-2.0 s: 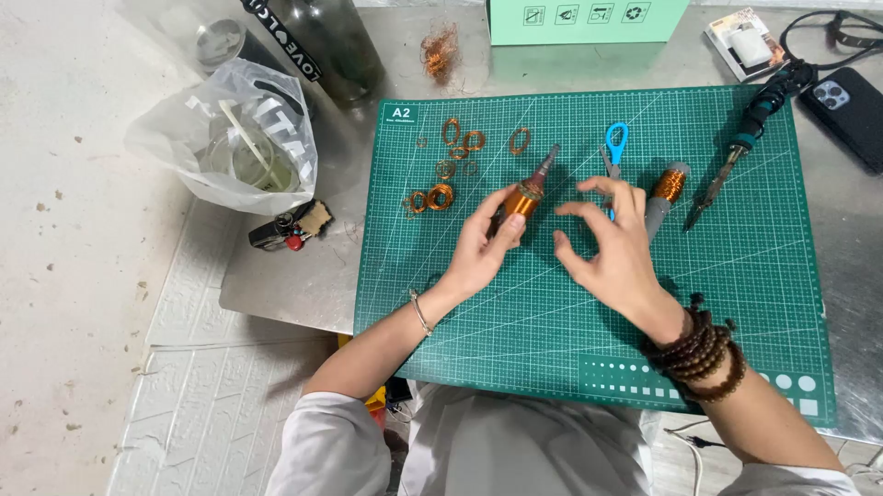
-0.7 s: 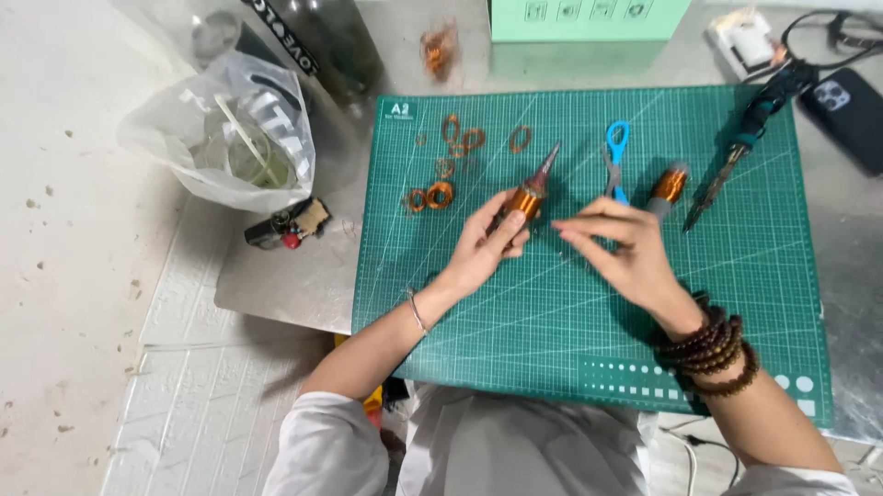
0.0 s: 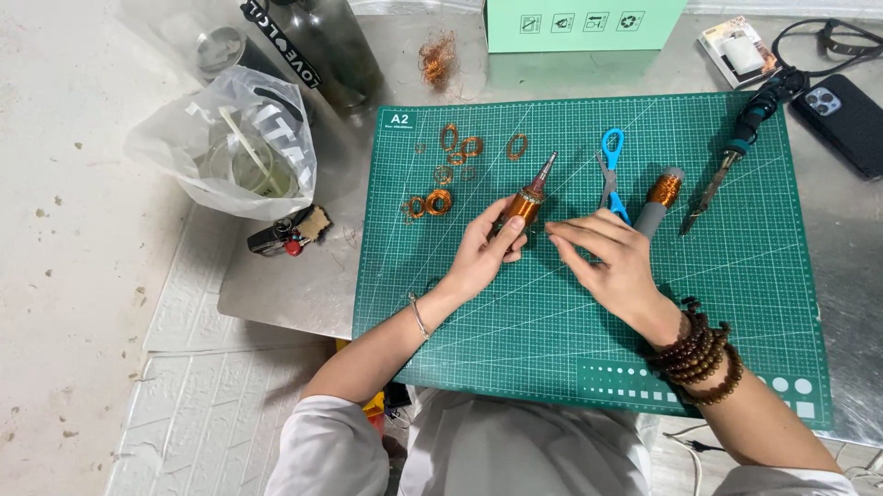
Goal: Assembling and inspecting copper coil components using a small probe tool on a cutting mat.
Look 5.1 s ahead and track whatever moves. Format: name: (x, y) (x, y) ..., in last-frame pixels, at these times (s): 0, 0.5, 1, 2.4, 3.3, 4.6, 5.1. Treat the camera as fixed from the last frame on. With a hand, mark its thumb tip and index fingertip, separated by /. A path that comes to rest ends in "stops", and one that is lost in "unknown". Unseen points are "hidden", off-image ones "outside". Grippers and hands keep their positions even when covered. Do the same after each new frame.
right hand: (557, 231)/(546, 219) (551, 234)/(555, 224) (553, 239)/(551, 234) (562, 251)/(562, 257) (588, 209)/(579, 215) (561, 270)/(567, 272) (564, 250)/(567, 252)

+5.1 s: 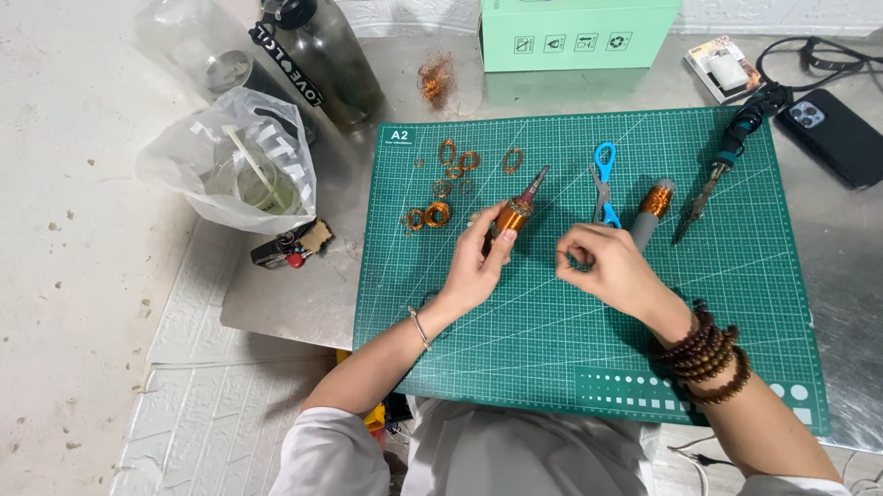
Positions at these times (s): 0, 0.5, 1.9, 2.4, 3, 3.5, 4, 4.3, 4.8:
copper-wound tool with red neck and metal tip: (515, 215) (526, 230) (473, 201) (467, 197) (452, 189) (507, 215) (515, 218) (521, 222) (524, 222)
left hand: (510, 233)/(513, 206) (522, 246)/(528, 214) (469, 215)/(475, 187) (465, 211)/(469, 183) (452, 201)/(462, 182) (504, 232)/(503, 201) (515, 235)/(513, 203) (522, 237)/(518, 207) (523, 239)/(519, 209)
right hand: (559, 259)/(562, 262) (562, 247)/(560, 250) (617, 214)/(615, 214) (640, 205)/(640, 206) (663, 192)/(673, 193) (527, 248)/(523, 214) (523, 250)/(523, 245) (530, 252)/(532, 250) (538, 252)/(533, 247)

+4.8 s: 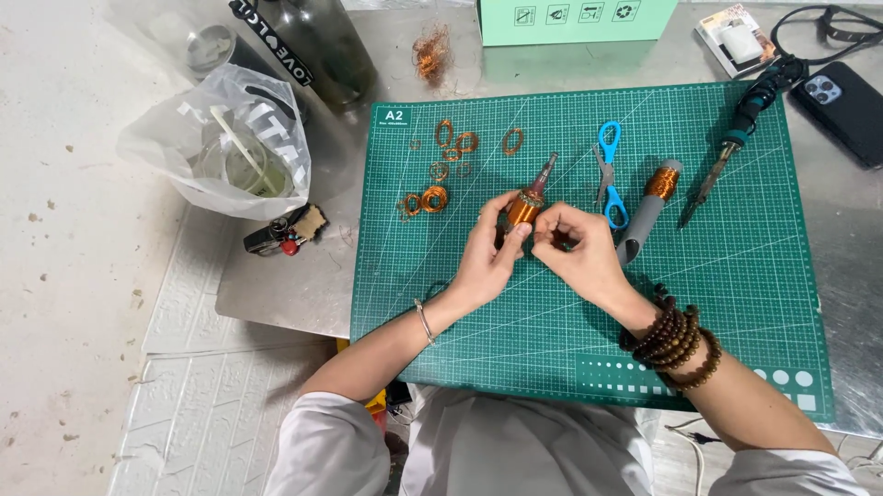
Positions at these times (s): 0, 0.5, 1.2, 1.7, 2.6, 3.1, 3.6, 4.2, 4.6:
copper-wound tool with red neck and metal tip: (524, 208) (529, 213) (486, 194) (468, 184) (436, 167) (473, 182) (519, 208) stops
left hand: (523, 226)/(519, 194) (524, 230)/(522, 195) (486, 211)/(485, 178) (466, 198)/(471, 171) (435, 184)/(444, 164) (472, 197)/(478, 165) (509, 227)/(515, 192) (512, 233)/(524, 195) (511, 228)/(527, 198)
right hand: (539, 239)/(534, 235) (548, 236)/(545, 239) (611, 197)/(604, 201) (658, 175)/(660, 180) (685, 162)/(695, 168) (589, 201)/(613, 164) (559, 218)/(535, 210) (534, 229)/(528, 232) (535, 224)/(529, 227)

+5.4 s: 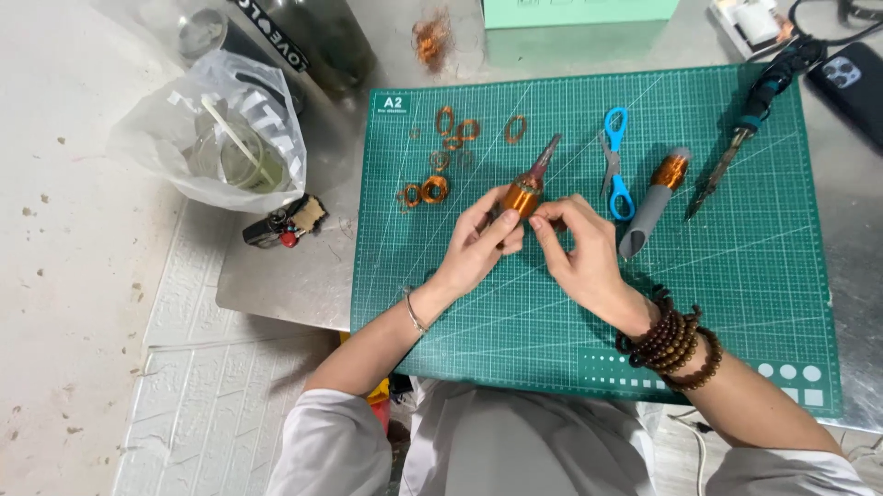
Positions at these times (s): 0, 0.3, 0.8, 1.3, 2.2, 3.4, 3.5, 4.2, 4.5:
copper-wound tool with red neck and metal tip: (521, 197) (524, 199) (516, 199) (516, 196) (507, 191) (495, 181) (499, 182) stops
left hand: (515, 218)/(530, 189) (513, 209)/(527, 178) (514, 221)/(520, 189) (510, 217)/(510, 181) (505, 205)/(513, 174) (492, 199)/(506, 170) (496, 202)/(508, 170) (503, 209)/(514, 175) (498, 205)/(510, 177)
right hand: (538, 216)/(535, 219) (535, 221)/(531, 222) (535, 221)/(535, 222) (532, 243)/(526, 243) (546, 249)/(532, 245) (548, 228)/(541, 225) (550, 226)/(542, 221) stops

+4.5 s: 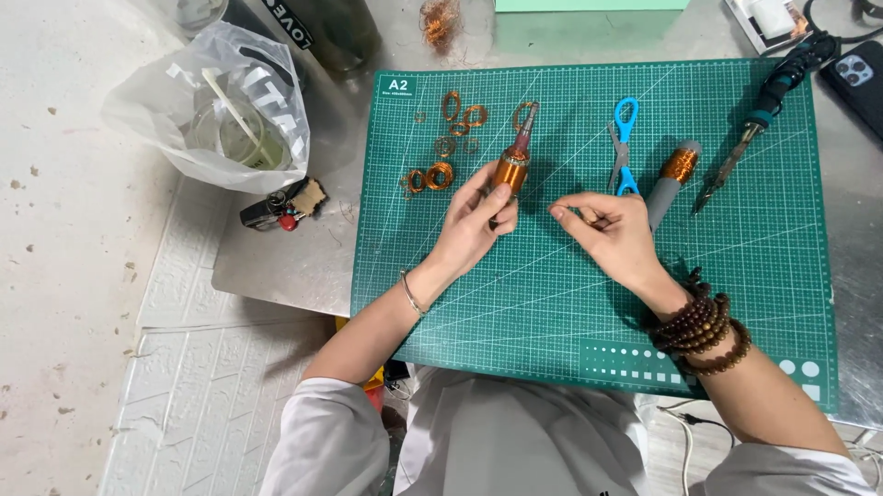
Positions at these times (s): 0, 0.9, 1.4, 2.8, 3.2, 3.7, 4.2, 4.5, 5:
copper-wound tool with red neck and metal tip: (510, 172) (521, 179) (527, 183) (533, 189) stops
left hand: (507, 191)/(519, 164) (514, 200)/(531, 169) (514, 192)/(536, 167) (524, 201)/(544, 173) (532, 210)/(545, 179) (528, 202)/(543, 176) (525, 204)/(541, 184) (529, 209)/(541, 187) (528, 201)/(534, 173)
right hand: (559, 215)/(551, 206) (553, 209)/(546, 201) (548, 208)/(541, 204) (548, 208)/(540, 205) (547, 209)/(540, 207) (545, 211)/(537, 210) (542, 216)/(534, 217) stops

